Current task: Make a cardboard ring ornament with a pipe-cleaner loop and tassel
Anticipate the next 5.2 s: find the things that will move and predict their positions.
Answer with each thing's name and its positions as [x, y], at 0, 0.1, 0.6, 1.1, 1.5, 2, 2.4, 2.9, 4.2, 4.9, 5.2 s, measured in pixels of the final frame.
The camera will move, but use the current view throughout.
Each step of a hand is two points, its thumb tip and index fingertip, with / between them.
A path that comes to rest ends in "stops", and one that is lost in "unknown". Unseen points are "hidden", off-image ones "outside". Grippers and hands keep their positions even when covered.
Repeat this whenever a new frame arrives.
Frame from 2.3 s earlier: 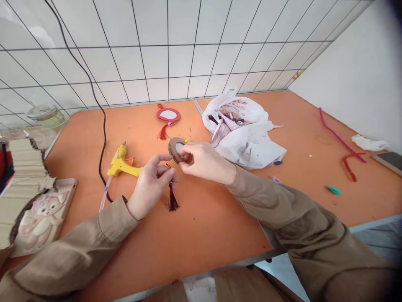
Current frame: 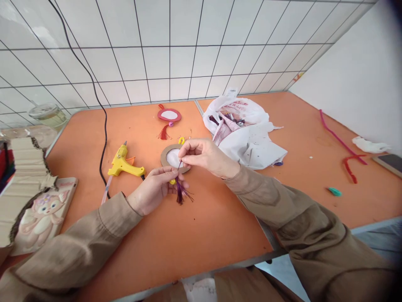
cardboard ring with white center and yellow loop: [175, 158] [175, 158] [175, 158] [175, 158] [175, 158] [175, 158] [175, 158] [175, 158] [171, 147] [180, 107] [179, 111]
dark purple tassel with yellow bead: [179, 190] [178, 189] [173, 185] [173, 186] [174, 187] [175, 188] [174, 189] [171, 185] [171, 180] [184, 163] [189, 164]
left hand: [182, 170]/[182, 180] [181, 169]/[181, 178] [178, 169]/[180, 175] [177, 172]/[181, 177] [182, 170]/[182, 173] [179, 164]/[180, 174] [181, 166]/[178, 175] [179, 166]/[174, 174] [175, 165]/[169, 171] [185, 141]/[181, 152] [189, 141]/[183, 153]
right hand: [181, 161]/[180, 159] [182, 159]/[179, 159] [182, 155]/[177, 160] [181, 167]/[179, 171] [177, 166]/[179, 170] [173, 166]/[179, 171] [173, 165]/[178, 168] [194, 148]/[192, 148] [189, 154]/[181, 133] [187, 96]/[186, 102] [185, 101]/[181, 106]

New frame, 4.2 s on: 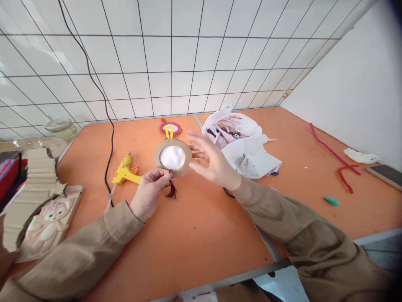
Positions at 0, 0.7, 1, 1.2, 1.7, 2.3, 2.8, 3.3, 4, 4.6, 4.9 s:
cardboard ring with white center and yellow loop: [173, 157] [180, 124] [179, 126] [178, 128] [179, 130] [190, 141] [191, 138] [192, 135] [182, 134] [174, 134] [175, 133]
dark purple tassel with yellow bead: [172, 188] [184, 171] [188, 172] [184, 171] [181, 167] [183, 176] [184, 177] [188, 179] [185, 173] [175, 168] [175, 170]
left hand: [176, 174]/[170, 179] [184, 152]/[181, 161] [188, 152]/[183, 162] [185, 150]/[182, 158] [181, 150]/[180, 158] [188, 162]/[185, 170] [187, 163]/[184, 170] [191, 163]/[187, 172] [188, 159]/[184, 166] [174, 148]/[171, 153] [174, 149]/[174, 155]
right hand: [189, 163]/[181, 145] [186, 114]/[185, 119] [185, 118]/[182, 122] [185, 118]/[182, 122] [184, 119]/[185, 123] [190, 114]/[206, 131] unknown

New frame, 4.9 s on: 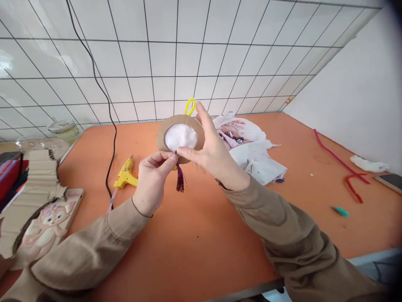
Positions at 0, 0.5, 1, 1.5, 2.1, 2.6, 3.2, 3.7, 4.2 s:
cardboard ring with white center and yellow loop: [181, 138] [171, 130] [178, 135] [181, 133] [178, 136] [183, 126] [185, 124] [188, 121] [179, 129]
dark purple tassel with yellow bead: [180, 175] [172, 165] [178, 172] [180, 172] [181, 174] [182, 163] [183, 161] stops
left hand: [179, 154]/[178, 160] [174, 151]/[173, 160] [178, 156]/[177, 161] [179, 155]/[178, 161] [178, 155]/[177, 162] [172, 150]/[178, 153] [168, 139]/[183, 142] [178, 147]/[184, 145] [177, 145]/[180, 141]
right hand: [179, 147]/[194, 102] [182, 137]/[177, 139] [174, 147]/[176, 145] [177, 142]/[178, 143] [174, 151]/[177, 142] [180, 145]/[184, 137] [182, 142]/[185, 133] [183, 141]/[186, 125] unknown

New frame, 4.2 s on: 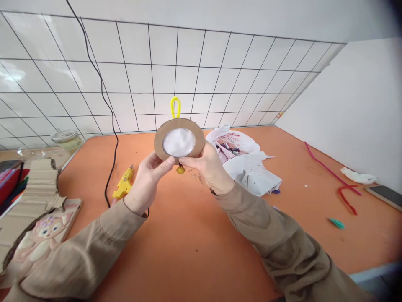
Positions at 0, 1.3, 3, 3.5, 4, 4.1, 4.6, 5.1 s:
cardboard ring with white center and yellow loop: [179, 142] [178, 143] [184, 137] [183, 137] [176, 145] [176, 145] [175, 145] [168, 143]
dark purple tassel with yellow bead: [181, 169] [177, 180] [179, 174] [182, 168] [177, 178] [177, 184] [178, 179] [176, 173]
left hand: [177, 157]/[179, 153] [183, 164]/[178, 170] [173, 155]/[182, 164] [179, 163]/[182, 164] [182, 167]/[175, 167] [183, 168]/[173, 168] [180, 169]/[172, 165] [177, 162]/[170, 164]

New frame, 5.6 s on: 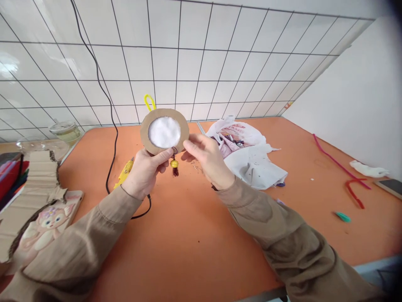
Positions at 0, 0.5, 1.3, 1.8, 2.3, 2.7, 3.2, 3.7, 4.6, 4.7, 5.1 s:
cardboard ring with white center and yellow loop: [165, 132] [160, 132] [164, 135] [165, 137] [173, 139] [174, 142] [178, 146] [179, 147] [173, 145] stops
dark purple tassel with yellow bead: [175, 167] [171, 163] [177, 166] [181, 169] [187, 174] [186, 175] [187, 182] [188, 184] [181, 182] stops
left hand: [177, 150]/[171, 154] [173, 147]/[169, 151] [181, 150]/[173, 156] [182, 152]/[173, 157] [185, 156]/[182, 163] [187, 157]/[185, 163] [191, 163]/[187, 167] [192, 165]/[188, 168] [183, 160]/[179, 167] [183, 158]/[178, 167] [184, 161]/[180, 162]
right hand: [180, 141]/[182, 143] [198, 140]/[198, 122] [180, 149]/[178, 160] [182, 150]/[180, 160] [187, 146]/[186, 155] [187, 150]/[187, 158] [187, 151]/[188, 160] [190, 149]/[192, 160] [188, 155]/[190, 167] [187, 157]/[188, 168] [190, 145]/[183, 152]

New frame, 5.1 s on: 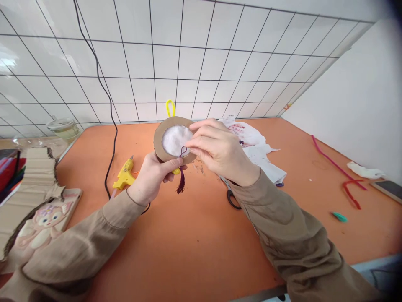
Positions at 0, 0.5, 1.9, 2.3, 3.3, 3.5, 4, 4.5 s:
dark purple tassel with yellow bead: [181, 178] [181, 180] [176, 175] [182, 173] [187, 170] [184, 170] [187, 173] [187, 171]
left hand: [185, 159]/[182, 160] [186, 161]/[183, 162] [183, 158]/[174, 162] [184, 160]/[175, 162] [184, 156]/[179, 161] [181, 151]/[177, 160] [185, 152]/[181, 162] [190, 159]/[181, 161]
right hand: [193, 142]/[185, 150] [193, 144]/[191, 156] [190, 150]/[187, 160] [191, 152]/[191, 164] [187, 156]/[188, 160] [188, 157]/[189, 161] [186, 154]/[186, 158] [187, 154]/[185, 161]

